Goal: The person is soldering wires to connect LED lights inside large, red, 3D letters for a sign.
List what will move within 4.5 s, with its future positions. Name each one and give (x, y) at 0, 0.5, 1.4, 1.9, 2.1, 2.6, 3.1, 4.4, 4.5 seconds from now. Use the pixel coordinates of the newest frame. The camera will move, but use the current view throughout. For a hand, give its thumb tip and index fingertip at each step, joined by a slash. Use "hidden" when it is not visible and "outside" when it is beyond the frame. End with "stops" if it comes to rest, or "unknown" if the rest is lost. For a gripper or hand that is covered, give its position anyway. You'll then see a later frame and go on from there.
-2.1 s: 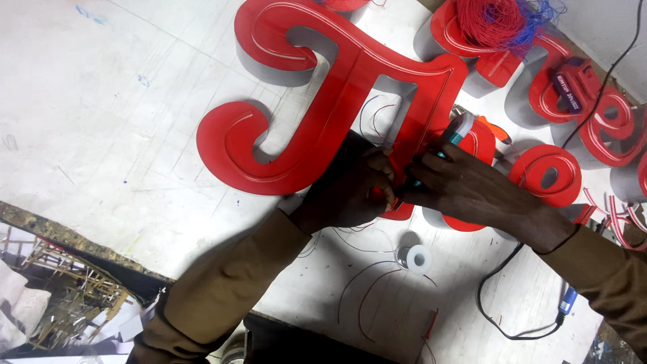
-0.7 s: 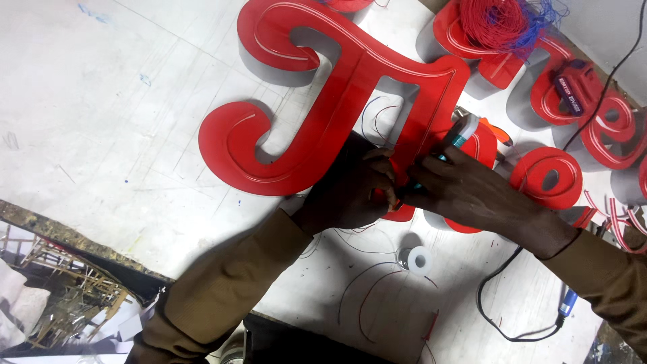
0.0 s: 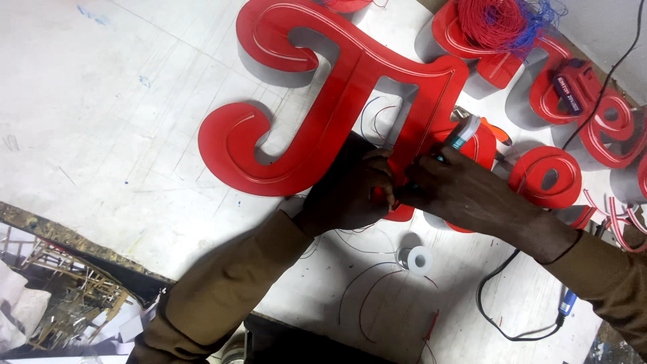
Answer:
teal utility knife: (447, 152) (450, 146) (451, 145) (450, 146) (452, 139) (448, 145) (478, 157) (418, 197) (418, 196)
right hand: (420, 190)/(416, 193) (420, 185)/(418, 189) (423, 183)/(415, 187) (425, 185)/(421, 189) (435, 179)/(423, 181) (439, 186)/(414, 189) (450, 198)/(429, 194) (396, 206)/(409, 186) (397, 208)/(408, 187)

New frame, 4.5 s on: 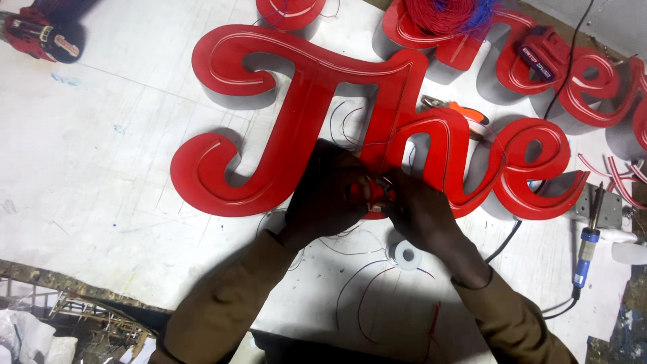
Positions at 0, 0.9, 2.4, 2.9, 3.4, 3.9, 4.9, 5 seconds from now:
teal utility knife: (394, 191) (400, 195) (425, 144) (412, 140) (407, 138) (404, 133) hidden hidden
right hand: (375, 206)/(384, 183) (376, 207)/(392, 181) (398, 182)/(391, 184) (396, 178)/(384, 184) (398, 173)/(376, 183) (409, 171)/(381, 178) (420, 169)/(401, 169) (418, 174)/(400, 162)

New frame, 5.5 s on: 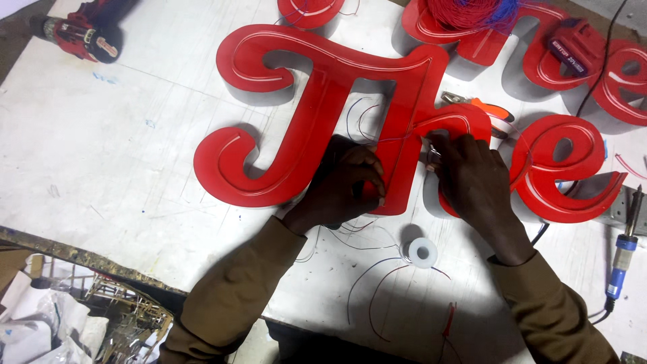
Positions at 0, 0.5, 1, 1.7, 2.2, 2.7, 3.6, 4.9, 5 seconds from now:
teal utility knife: (435, 157) (435, 161) (457, 171) (468, 177) stops
blue soldering iron: (625, 247) (625, 247) (625, 247) (625, 247) (625, 247) (619, 246) (642, 242) (521, 244) (520, 243)
left hand: (380, 201)/(379, 197) (382, 201)/(384, 194) (382, 200)/(388, 180) (376, 202)/(388, 183) (376, 199)/(389, 188) (375, 200)/(390, 189) (385, 204)/(389, 196) (384, 201)/(394, 185) (383, 201)/(392, 168)
right hand: (436, 168)/(436, 143) (433, 179)/(439, 150) (460, 187)/(469, 152) (589, 204)/(609, 181) outside (594, 260)/(617, 270) (590, 284)/(618, 263) (571, 264)/(544, 242) (573, 264)/(542, 239)

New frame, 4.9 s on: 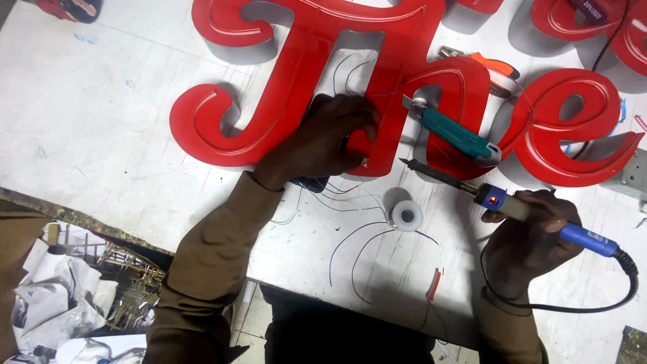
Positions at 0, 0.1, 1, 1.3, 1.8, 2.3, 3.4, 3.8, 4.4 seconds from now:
thin silver solder wire: (335, 209) (335, 209) (300, 191) (301, 186) (296, 187) (299, 188) (297, 192) (312, 195) (309, 186)
left hand: (363, 162)/(371, 143) (362, 162)/(369, 125) (305, 129)/(314, 130) (313, 114)/(309, 114) (322, 113)/(320, 118) (320, 124)/(318, 128) (316, 125)/(331, 118) (337, 117)/(337, 113) (334, 113)/(342, 123)

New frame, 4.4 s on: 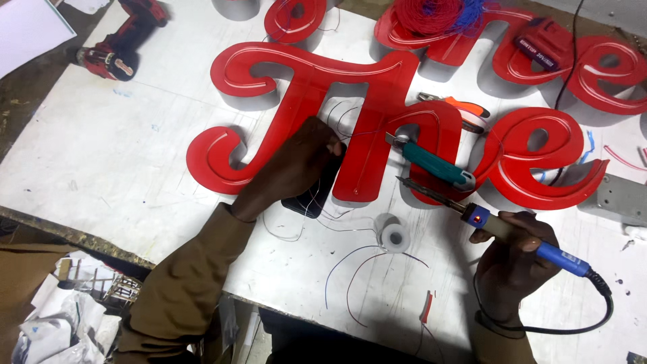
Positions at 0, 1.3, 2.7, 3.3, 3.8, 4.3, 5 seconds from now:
blue soldering iron: (486, 220) (420, 251) (400, 255) stops
thin silver solder wire: (306, 209) (348, 208) (344, 202) stops
left hand: (327, 147)/(334, 155) (345, 198)/(343, 203) (347, 207)/(349, 199) stops
right hand: (532, 240)/(510, 219) (432, 267)/(437, 254) (400, 277)/(409, 258) stops

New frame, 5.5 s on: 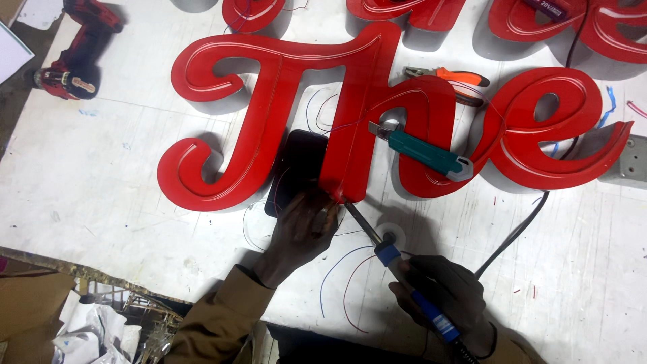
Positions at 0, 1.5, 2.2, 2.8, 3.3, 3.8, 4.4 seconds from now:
blue soldering iron: (392, 260) (455, 247) (399, 254) stops
right hand: (395, 284)/(403, 265) (484, 266)/(481, 247) (404, 279)/(413, 260) (403, 277)/(410, 258) (403, 276)/(412, 255) (403, 277)/(410, 259) (398, 275)/(407, 253)

